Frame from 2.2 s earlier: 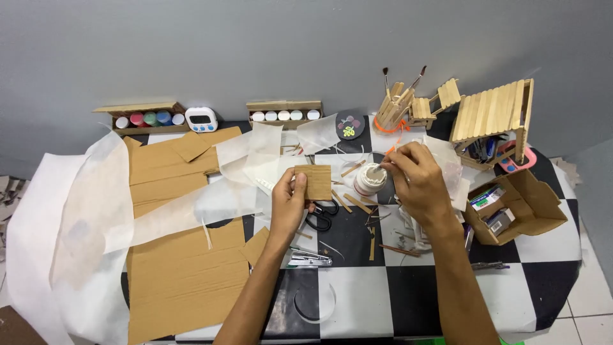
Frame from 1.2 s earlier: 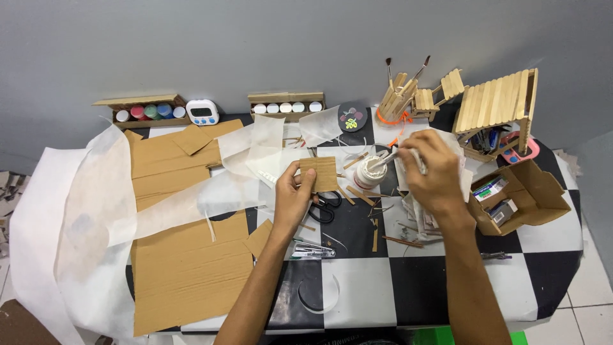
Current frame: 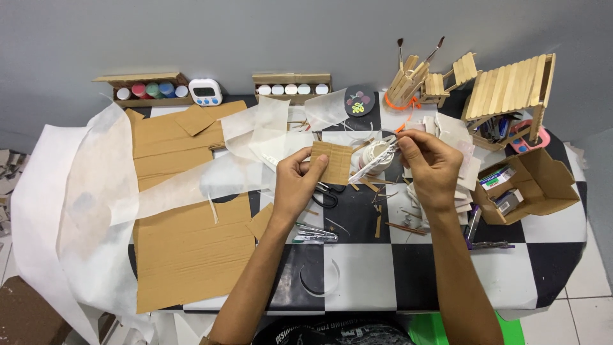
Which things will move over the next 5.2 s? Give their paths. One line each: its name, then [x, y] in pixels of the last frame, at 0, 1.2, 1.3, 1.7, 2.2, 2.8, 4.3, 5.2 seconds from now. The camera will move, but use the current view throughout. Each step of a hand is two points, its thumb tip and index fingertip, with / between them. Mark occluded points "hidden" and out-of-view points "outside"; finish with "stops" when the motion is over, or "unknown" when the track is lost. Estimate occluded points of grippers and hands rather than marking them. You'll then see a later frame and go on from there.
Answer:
small cardboard square: [331, 163] [323, 169] [323, 169] [322, 170] [321, 171] [323, 171] [311, 168] [322, 169]
glue-coated applicator stick: [375, 161] [363, 162] [368, 156] [367, 158] [366, 159] [395, 147] [418, 131] [363, 161]
left hand: [328, 157]/[331, 148] [321, 162]/[325, 152] [321, 161]/[324, 152] [320, 162]/[325, 153] [320, 164]/[324, 155] [321, 164]/[326, 156] [306, 160]/[313, 161] [318, 163]/[322, 153]
right hand: [401, 136]/[399, 132] [387, 138]/[386, 136] [397, 133]/[394, 131] [393, 134]/[390, 132] [389, 136]/[386, 133] [406, 135]/[409, 139] [452, 119]/[449, 117] [392, 137]/[390, 134]

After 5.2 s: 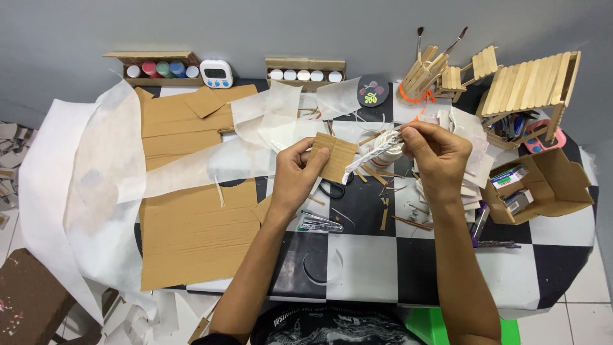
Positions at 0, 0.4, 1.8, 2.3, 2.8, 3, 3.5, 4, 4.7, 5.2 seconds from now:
glue-coated applicator stick: [374, 151] [378, 149] [377, 151] [386, 142] [384, 148] [375, 162] [382, 148] [422, 128] [398, 136] [395, 137]
left hand: [329, 150]/[334, 141] [330, 152]/[335, 143] [330, 154]/[335, 145] [329, 154]/[334, 145] [331, 154]/[336, 146] [330, 156]/[335, 147] [328, 158]/[333, 149] [328, 153]/[335, 154] [331, 153]/[335, 146] [319, 150]/[324, 143]
right hand: [406, 128]/[405, 125] [411, 125]/[409, 122] [410, 128]/[407, 127] [424, 124]/[421, 121] [419, 129]/[416, 127] [405, 138]/[404, 136] [415, 129]/[411, 127] [465, 118]/[457, 118] [404, 127]/[407, 133] [400, 130]/[402, 135]

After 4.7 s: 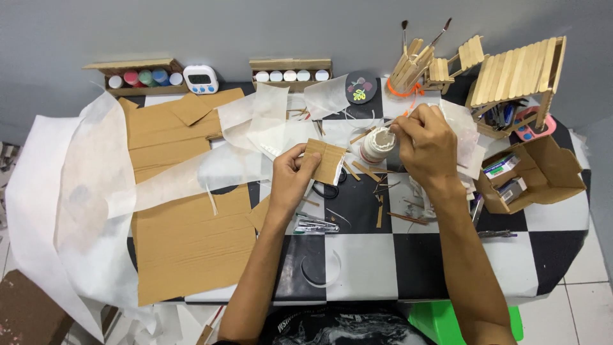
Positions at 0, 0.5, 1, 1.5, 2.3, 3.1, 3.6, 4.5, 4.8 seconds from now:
small cardboard square: [324, 161] [315, 156] [309, 153] [316, 162] [319, 164] [319, 165] [319, 165] [317, 164] [310, 161]
glue-coated applicator stick: [388, 132] [385, 134] [399, 130] [391, 146] [364, 156] [369, 153] [364, 156] [377, 149] [375, 144]
left hand: [321, 155]/[325, 146] [309, 151]/[314, 145] [303, 146]/[307, 138] [314, 153]/[311, 138] [318, 155]/[316, 141] [316, 156]/[315, 142] [316, 155]/[315, 141] [314, 154]/[313, 140] [306, 151]/[306, 137]
right hand: [393, 123]/[397, 129] [390, 126]/[392, 132] [414, 117]/[411, 123] [432, 132]/[430, 132] [395, 144]/[394, 141] [403, 138]/[399, 136] [394, 137]/[392, 135] [417, 137]/[410, 132] [415, 143]/[410, 137]

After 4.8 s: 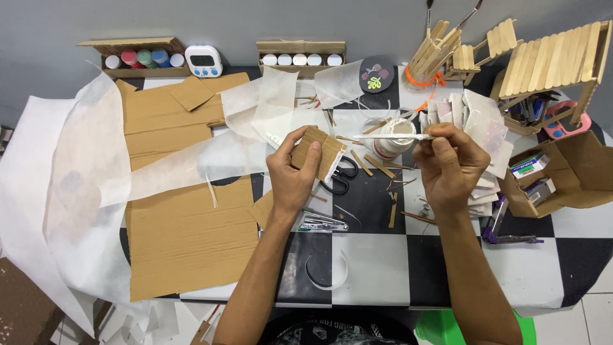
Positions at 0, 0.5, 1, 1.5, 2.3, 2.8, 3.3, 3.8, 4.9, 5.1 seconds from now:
small cardboard square: [319, 153] [327, 166] [323, 167] [319, 164] [319, 163] [319, 162] [319, 161] [321, 162] [308, 144] [306, 138]
glue-coated applicator stick: [392, 136] [374, 162] [377, 156] [377, 159] [375, 155] [383, 146] [383, 149] [380, 147] [422, 133] [408, 132]
left hand: [316, 142]/[316, 126] [328, 157]/[330, 141] [327, 157]/[330, 141] [320, 152]/[321, 137] [318, 153]/[320, 138] [317, 152]/[319, 137] [317, 153]/[318, 137] [318, 153]/[318, 139] [300, 138]/[296, 139] [300, 138]/[294, 131]
right hand: [438, 136]/[433, 130] [412, 134]/[403, 139] [412, 131]/[404, 132] [412, 134]/[406, 137] [412, 132]/[406, 135] [423, 130]/[415, 130] [422, 130]/[412, 134] [420, 131]/[409, 135] [462, 123]/[453, 134] [421, 118]/[423, 126]

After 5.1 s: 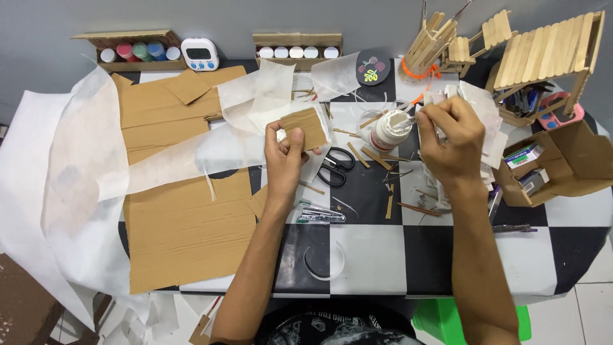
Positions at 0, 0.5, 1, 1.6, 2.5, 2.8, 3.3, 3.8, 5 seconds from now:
small cardboard square: [305, 129] [307, 132] [308, 129] [311, 128] [311, 128] [312, 129] [312, 128] [313, 128] [321, 136]
glue-coated applicator stick: [406, 122] [401, 117] [400, 116] [424, 116] [411, 116] [403, 121] [406, 125] [420, 116] [357, 149]
left hand: [299, 129]/[293, 122] [301, 135]/[298, 128] [306, 135]/[300, 128] [306, 133]/[297, 135] [308, 135]/[301, 122] [308, 136]/[302, 125] [308, 135]/[303, 123] [305, 130]/[309, 122] [316, 136]/[319, 130]
right hand: [418, 108]/[421, 116] [406, 105]/[412, 110] [406, 108]/[414, 116] [447, 89]/[448, 94] [425, 101]/[427, 109] [408, 112]/[412, 119] [419, 106]/[418, 110] [467, 94]/[454, 108] [393, 131]/[383, 137]

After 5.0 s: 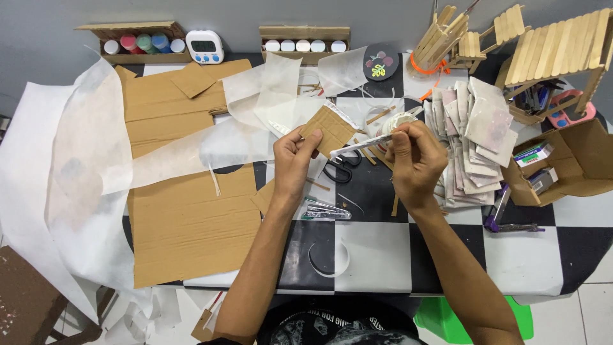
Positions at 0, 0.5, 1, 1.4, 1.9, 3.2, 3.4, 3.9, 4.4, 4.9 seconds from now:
small cardboard square: [328, 131] [327, 132] [320, 128] [307, 121] [311, 123] [316, 124] stops
glue-coated applicator stick: [365, 145] [366, 144] [374, 136] [359, 145] [349, 148] [361, 140] stops
left hand: [323, 131]/[326, 125] [323, 132]/[326, 124] [316, 128]/[322, 125] [300, 122]/[305, 119] [305, 124]/[311, 121] [309, 126]/[314, 123] stops
right hand: [402, 128]/[392, 133] [403, 128]/[393, 133] [419, 127]/[410, 126] [395, 141]/[391, 136] [381, 144]/[378, 141] [400, 131]/[393, 133] [388, 136]/[383, 139] [391, 134]/[386, 137] [392, 134]/[387, 136] [396, 136]/[390, 137]

